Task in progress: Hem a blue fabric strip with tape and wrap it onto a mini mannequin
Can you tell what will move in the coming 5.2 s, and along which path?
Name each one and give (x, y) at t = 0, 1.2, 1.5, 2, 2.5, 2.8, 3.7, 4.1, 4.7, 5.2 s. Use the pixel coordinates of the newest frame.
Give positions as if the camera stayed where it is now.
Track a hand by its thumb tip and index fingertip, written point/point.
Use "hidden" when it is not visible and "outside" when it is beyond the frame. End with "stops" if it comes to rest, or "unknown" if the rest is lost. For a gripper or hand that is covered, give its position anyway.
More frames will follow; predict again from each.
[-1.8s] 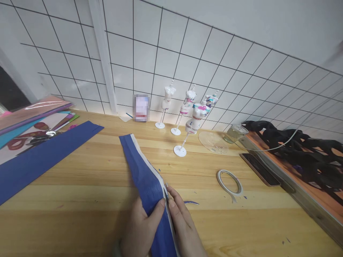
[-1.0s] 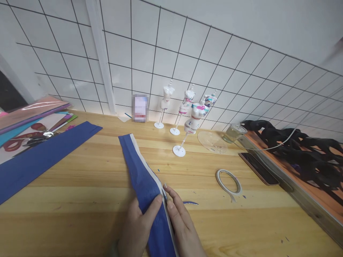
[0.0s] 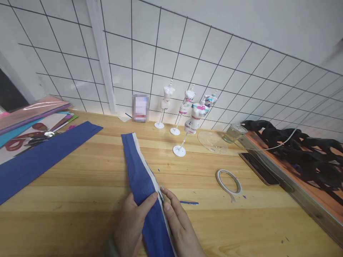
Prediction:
left hand: (159, 190)/(155, 186) (159, 189)/(156, 185) (158, 189)/(156, 184) (161, 194)/(157, 188) (164, 197)/(162, 189) (165, 198)/(162, 189) (163, 193)/(160, 186) stops

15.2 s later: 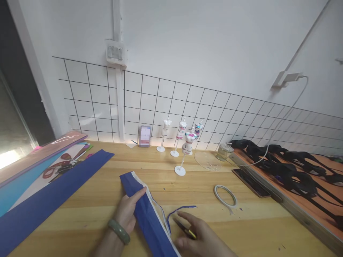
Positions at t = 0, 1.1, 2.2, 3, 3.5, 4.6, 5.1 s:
blue fabric strip with white taped edge: (148, 215) (154, 206) (158, 209) stops
small yellow and black thread snips: (186, 230) (176, 205) (169, 209) stops
left hand: (149, 188)/(147, 188) (162, 194)/(160, 195) (167, 202)/(164, 202) (167, 202)/(165, 204) (168, 204)/(165, 204) (169, 204)/(167, 205) (167, 199)/(163, 199)
right hand: (178, 238)/(176, 211) (180, 199)/(178, 217) (174, 205)/(160, 217) (175, 202)/(162, 210) (174, 211)/(166, 210) (171, 202)/(162, 216) (171, 204)/(166, 221)

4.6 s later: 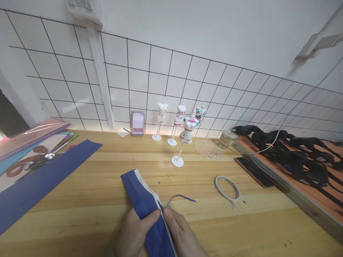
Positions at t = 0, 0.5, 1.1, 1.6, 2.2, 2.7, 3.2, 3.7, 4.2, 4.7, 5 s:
left hand: (162, 207)/(160, 207) (159, 202)/(155, 200) (161, 204)/(159, 202) (161, 204)/(159, 202) (160, 203)/(156, 203) (163, 205)/(160, 204) (162, 206)/(159, 204) (160, 200)/(156, 199) (162, 206)/(159, 204) stops
right hand: (164, 207)/(153, 221) (164, 208)/(157, 226) (166, 207)/(154, 221) (166, 206)/(154, 220) (167, 207)/(154, 222) (170, 206)/(156, 223) (166, 205)/(158, 222) (164, 208)/(155, 226) (168, 204)/(153, 219) (170, 203)/(154, 221) (167, 204)/(156, 221)

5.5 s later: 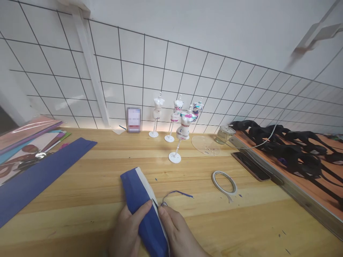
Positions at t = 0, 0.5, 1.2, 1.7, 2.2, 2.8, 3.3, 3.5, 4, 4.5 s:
left hand: (155, 198)/(150, 196) (157, 203)/(154, 201) (158, 203)/(155, 201) (155, 198)/(153, 198) (156, 202)/(152, 200) (157, 204)/(153, 203) (157, 204)/(153, 201) (158, 203)/(153, 201) (156, 200)/(151, 198) (159, 205)/(154, 204)
right hand: (159, 205)/(151, 223) (162, 204)/(150, 215) (161, 204)/(151, 218) (161, 203)/(152, 222) (162, 204)/(153, 222) (162, 204)/(151, 222) (161, 204)/(152, 222) stops

